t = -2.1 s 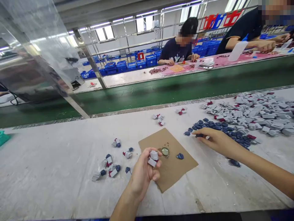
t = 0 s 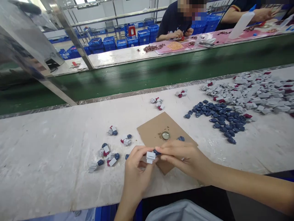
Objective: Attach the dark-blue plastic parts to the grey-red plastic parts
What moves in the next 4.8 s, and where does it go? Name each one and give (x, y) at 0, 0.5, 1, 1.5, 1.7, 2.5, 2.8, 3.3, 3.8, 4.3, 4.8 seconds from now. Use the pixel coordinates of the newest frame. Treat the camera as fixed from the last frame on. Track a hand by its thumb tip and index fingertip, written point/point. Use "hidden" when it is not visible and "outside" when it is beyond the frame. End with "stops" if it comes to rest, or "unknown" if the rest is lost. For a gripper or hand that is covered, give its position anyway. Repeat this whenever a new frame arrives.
grey-red plastic part: (150, 157) (141, 154) stops
dark-blue plastic part: (157, 152) (136, 156) stops
grey-red plastic part: (160, 106) (160, 106) (159, 104) (149, 126) (136, 138) (137, 154) (137, 153) (147, 154) (156, 152) (158, 152) (160, 150)
dark-blue plastic part: hidden (221, 129) (221, 129) (199, 129) (178, 133) (163, 138) (168, 133) (165, 136) (168, 141) (165, 147) (166, 147)
left hand: (154, 158)/(155, 149) (125, 152)/(124, 138) (161, 107)/(162, 105) (154, 125)/(154, 121) (144, 138)/(138, 136) (143, 152)/(140, 149) (144, 152)/(142, 148) (156, 153)/(152, 150) (163, 152)/(161, 150) (167, 154)/(167, 151) (166, 154)/(168, 151)
right hand: (164, 156)/(156, 154) (221, 130)/(216, 126) (218, 130)/(211, 124) (199, 131)/(194, 130) (175, 135)/(172, 133) (169, 136)/(162, 139) (171, 133)/(164, 133) (165, 134)/(168, 138) (169, 138)/(168, 139) (169, 146)/(167, 149) (168, 148)/(170, 153)

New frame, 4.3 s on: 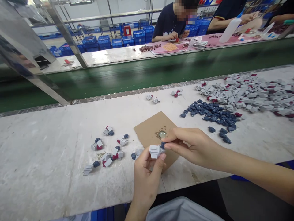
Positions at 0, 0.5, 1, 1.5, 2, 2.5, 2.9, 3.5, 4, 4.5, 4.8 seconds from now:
grey-red plastic part: (156, 151) (158, 149) (192, 189) (133, 144) hidden hidden hidden hidden hidden hidden hidden
dark-blue plastic part: (163, 145) (164, 145) (146, 141) (133, 137) hidden hidden hidden hidden hidden hidden hidden
grey-red plastic part: (156, 101) (156, 101) (156, 101) (156, 101) (156, 101) (155, 99) (146, 118) (146, 138) (146, 142) (154, 148) (160, 152)
dark-blue plastic part: hidden hidden hidden hidden (184, 111) (191, 117) (176, 120) (165, 130) (161, 135) (170, 131) (169, 137)
left hand: (165, 152)/(165, 150) (164, 152)/(166, 150) (183, 188)/(195, 173) (138, 154)/(140, 143) (138, 138)/(140, 124) (163, 99)/(159, 98) (148, 109)/(149, 114) (153, 143)/(142, 131) (150, 143)/(144, 134) (158, 149)/(155, 143) (160, 154)/(161, 145)
right hand: (168, 144)/(165, 147) (166, 146)/(168, 151) (184, 147)/(175, 177) (207, 114)/(198, 114) (184, 115)/(182, 115) (192, 121)/(187, 119) (176, 121)/(171, 123) (166, 131)/(161, 129) (164, 133)/(159, 133) (170, 134)/(166, 131) (170, 140)/(167, 137)

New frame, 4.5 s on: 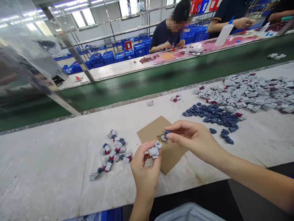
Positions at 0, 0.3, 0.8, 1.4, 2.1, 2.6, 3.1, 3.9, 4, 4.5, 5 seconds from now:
grey-red plastic part: (155, 150) (159, 153) (156, 150) (153, 148) (169, 153) (130, 154) (132, 156) (136, 159) stops
dark-blue plastic part: (167, 133) (166, 139) (164, 142) (161, 145) hidden hidden hidden (135, 153) stops
grey-red plastic part: (150, 103) (150, 103) (150, 103) (150, 103) (150, 103) (150, 103) (150, 103) (145, 101) (143, 105) (152, 154) (152, 159)
dark-blue plastic part: hidden hidden hidden hidden hidden hidden (231, 139) (233, 139) (234, 139) (170, 133) (162, 137)
left hand: (158, 150)/(155, 144) (160, 154)/(160, 146) (163, 150)/(160, 146) (161, 149)/(160, 146) (173, 155)/(173, 149) (134, 156)/(134, 146) (147, 148)/(140, 127) (151, 100)/(151, 99) (146, 99)/(148, 99) (150, 149)/(148, 145) (149, 159)/(146, 157)
right hand: (166, 135)/(164, 133) (165, 140)/(164, 138) (167, 143)/(163, 143) (163, 139)/(160, 145) (161, 123)/(159, 149) (196, 115)/(191, 118) (227, 141)/(227, 135) unknown

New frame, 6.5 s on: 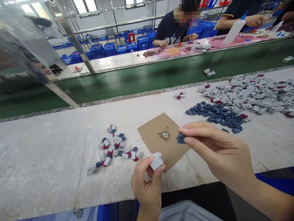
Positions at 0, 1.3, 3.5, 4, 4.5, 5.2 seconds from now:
grey-red plastic part: (156, 161) (158, 154) hidden hidden hidden hidden
dark-blue plastic part: (181, 138) (167, 144) hidden hidden hidden hidden
grey-red plastic part: hidden hidden hidden (158, 112) (168, 127) (163, 134)
left hand: (161, 161)/(154, 158) (164, 155)/(156, 151) unknown
right hand: (184, 139)/(181, 135) (171, 144)/(164, 143) (153, 93)/(154, 90) (153, 121)/(150, 107) (226, 132)/(224, 128) (210, 129)/(206, 126)

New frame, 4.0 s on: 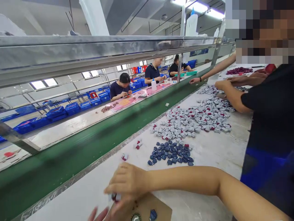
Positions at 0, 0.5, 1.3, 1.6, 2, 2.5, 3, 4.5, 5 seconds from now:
grey-red plastic part: (116, 196) outside outside outside outside outside outside outside hidden
dark-blue plastic part: hidden hidden (176, 176) (177, 177) (143, 208) outside outside outside hidden
dark-blue plastic part: hidden hidden hidden hidden (193, 191) (193, 191) (193, 191) (193, 191) (183, 184)
right hand: (110, 220)/(104, 193) (187, 178)/(185, 171) (174, 181)/(172, 176) (176, 182)/(175, 181) (144, 211)/(139, 215) outside outside unknown

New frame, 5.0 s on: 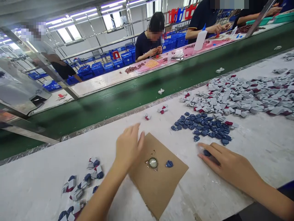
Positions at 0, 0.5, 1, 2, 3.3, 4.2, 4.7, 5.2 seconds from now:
grey-red plastic part: (161, 91) (156, 91) (136, 138) (94, 216) outside outside outside (87, 187)
dark-blue plastic part: (207, 153) (214, 143) (171, 157) (152, 164) (151, 166) (139, 202) (147, 201) hidden
left hand: (141, 132)/(140, 124) (159, 94)/(157, 92) (135, 125)/(137, 130) (127, 190)/(126, 184) (129, 203)/(125, 198) (139, 214)/(135, 204) (150, 208)/(145, 195) (107, 195)/(107, 182)
right hand: (204, 155)/(200, 147) (212, 146)/(211, 139) (171, 159)/(167, 158) (153, 164)/(156, 167) (153, 167)/(153, 169) (142, 206)/(139, 205) (144, 201)/(146, 207) (164, 105)/(164, 106)

